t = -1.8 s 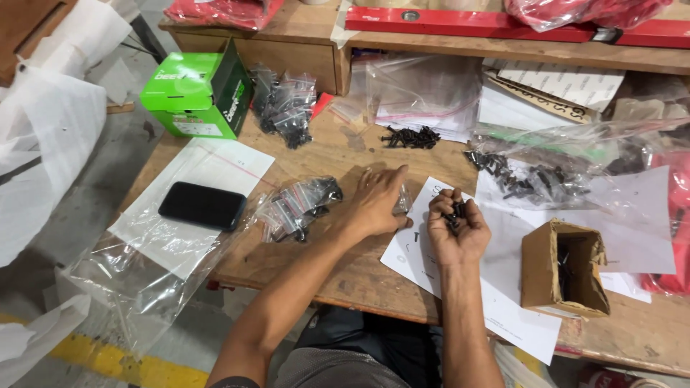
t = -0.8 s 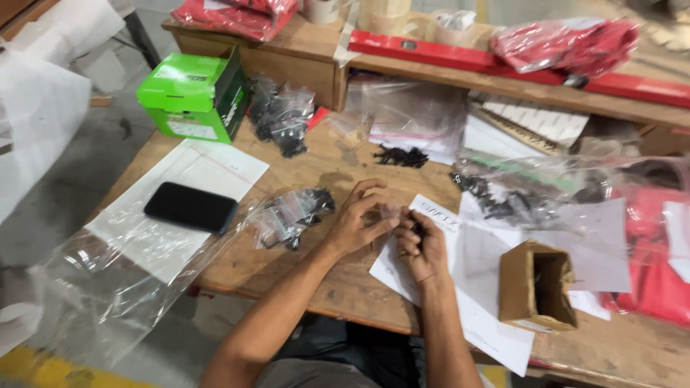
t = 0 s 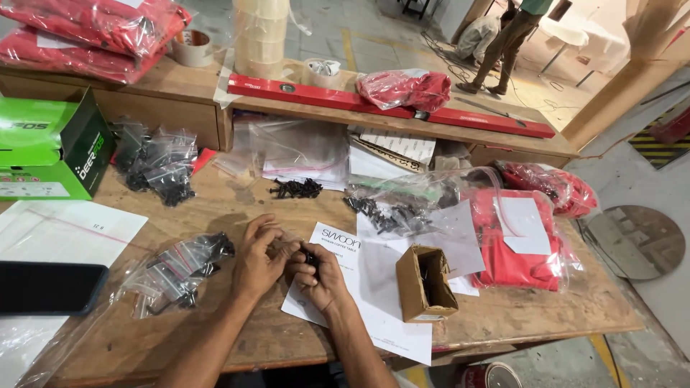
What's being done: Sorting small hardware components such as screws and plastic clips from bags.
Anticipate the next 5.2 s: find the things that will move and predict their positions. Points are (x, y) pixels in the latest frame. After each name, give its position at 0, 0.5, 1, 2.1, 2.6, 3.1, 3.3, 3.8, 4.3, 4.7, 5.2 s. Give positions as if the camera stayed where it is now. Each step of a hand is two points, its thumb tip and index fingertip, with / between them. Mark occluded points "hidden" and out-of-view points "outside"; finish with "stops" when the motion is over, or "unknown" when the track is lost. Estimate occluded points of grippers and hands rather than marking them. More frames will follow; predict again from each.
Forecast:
small clear zip bag: (286, 245) (297, 231) (286, 237) (276, 237) (279, 236) (283, 239) (279, 240) (275, 243) (270, 240) (264, 240) (264, 244)
left hand: (297, 245)/(282, 236) (296, 247)/(290, 229) (294, 252)/(286, 241) (288, 245)/(279, 239) (292, 250)/(276, 245) (284, 243)/(277, 239) (274, 240)/(265, 249) (268, 245)/(263, 255) (293, 248)/(266, 233) (278, 243)/(265, 239) (282, 241)/(267, 251)

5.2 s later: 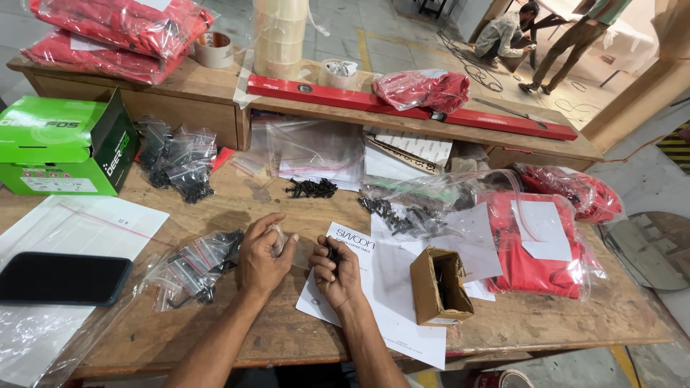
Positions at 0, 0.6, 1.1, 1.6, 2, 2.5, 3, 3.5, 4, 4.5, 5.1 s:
small clear zip bag: (279, 240) (284, 239) (282, 240) (289, 240) (293, 247) (294, 247) (300, 249) (299, 248) (301, 249) stops
handful of black screws: (333, 255) (333, 255) (333, 254) (339, 254) (342, 254) (337, 234) (334, 229) (338, 226) (337, 222) (321, 223) (309, 224)
left hand: (297, 238)/(282, 248) (299, 240)/(283, 237) (290, 245)/(287, 234) (304, 247)/(281, 210) (303, 247)/(301, 221) (300, 253)/(299, 231) (298, 242)/(294, 224) (302, 252)/(293, 226) (317, 252)/(301, 236) (315, 252)/(299, 234) (304, 255)/(297, 236)
right hand: (331, 238)/(322, 240) (332, 238)/(322, 239) (332, 238)/(322, 239) (341, 238)/(335, 243) (351, 235)/(342, 234) (338, 219)/(333, 222) (342, 212)/(334, 219) (346, 209)/(339, 214) (346, 197)/(341, 207) (329, 196)/(325, 210) (323, 198)/(315, 208)

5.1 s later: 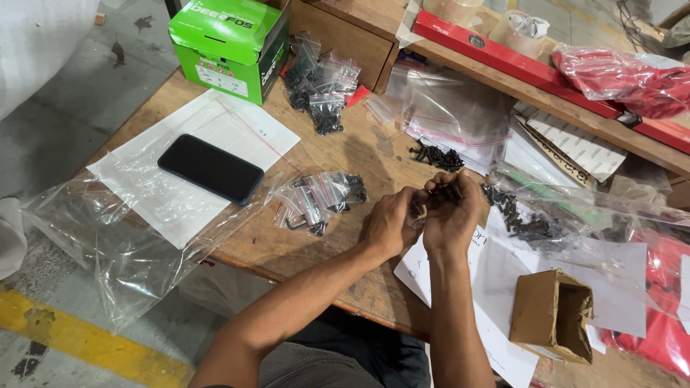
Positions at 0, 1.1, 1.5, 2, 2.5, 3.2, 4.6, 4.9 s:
small clear zip bag: (417, 212) (413, 211) (401, 196) (407, 223) (407, 223) (404, 224) (424, 225) (424, 222)
handful of black screws: (442, 195) (411, 199) (401, 200) (409, 231) (409, 233) (405, 235) hidden hidden
left hand: (413, 222)/(414, 200) (432, 216)/(421, 197) (427, 205)/(416, 189) (420, 208)/(425, 194) (420, 209)/(426, 194) (420, 215)/(425, 198) (445, 242)/(435, 213) (447, 243)/(435, 213)
right hand: (468, 173)/(454, 181) (491, 181)/(473, 176) (605, 249)/(599, 238) (564, 324)/(553, 314) (556, 318)/(554, 311) (558, 318)/(556, 310) (450, 216)/(442, 221) (441, 210)/(434, 217)

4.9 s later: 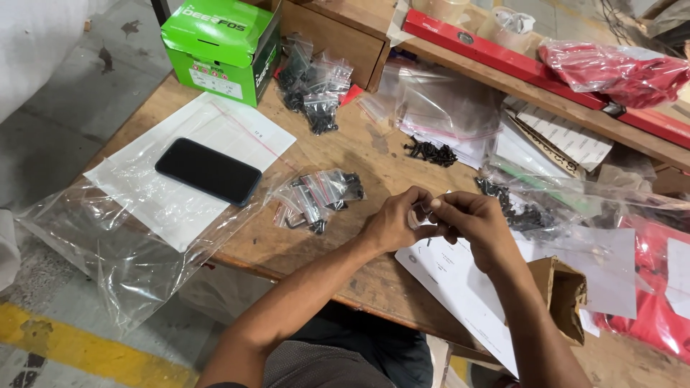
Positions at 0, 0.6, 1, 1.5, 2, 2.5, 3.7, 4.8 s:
small clear zip bag: (420, 217) (415, 211) (417, 200) (413, 206) (407, 210) (412, 212) stops
handful of black screws: hidden hidden (416, 208) (410, 216) (406, 218) (410, 220) stops
left hand: (444, 236)/(431, 207) (425, 223)/(424, 197) (416, 201)/(410, 185) (416, 194)/(403, 176) (417, 201)/(399, 180) (417, 204)/(400, 182) (423, 208)/(409, 185) (421, 199)/(404, 175)
right hand: (437, 204)/(431, 211) (425, 220)/(416, 204) (427, 204)/(429, 197) (431, 207)/(427, 201) (423, 206)/(422, 199) (426, 207)/(424, 201) (427, 209)/(424, 205) (433, 208)/(430, 205)

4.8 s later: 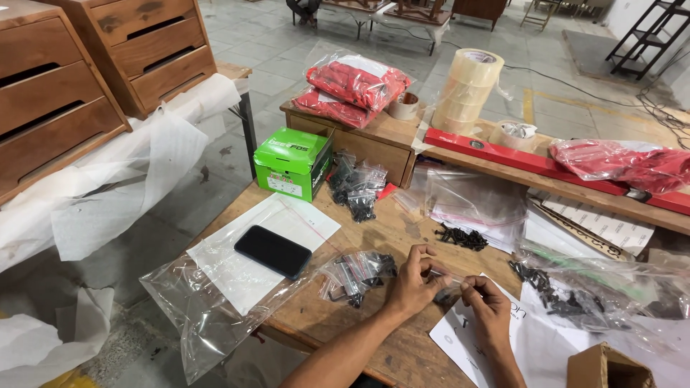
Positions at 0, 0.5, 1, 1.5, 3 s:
left hand: (448, 276)/(432, 255) (450, 280)/(433, 257) (445, 273)/(428, 252) (449, 279)/(435, 260) (459, 306)/(457, 282)
right hand: (465, 287)/(462, 285) (457, 288)/(456, 285) (465, 286)/(463, 283) (458, 287)/(457, 284) (481, 276)/(471, 277)

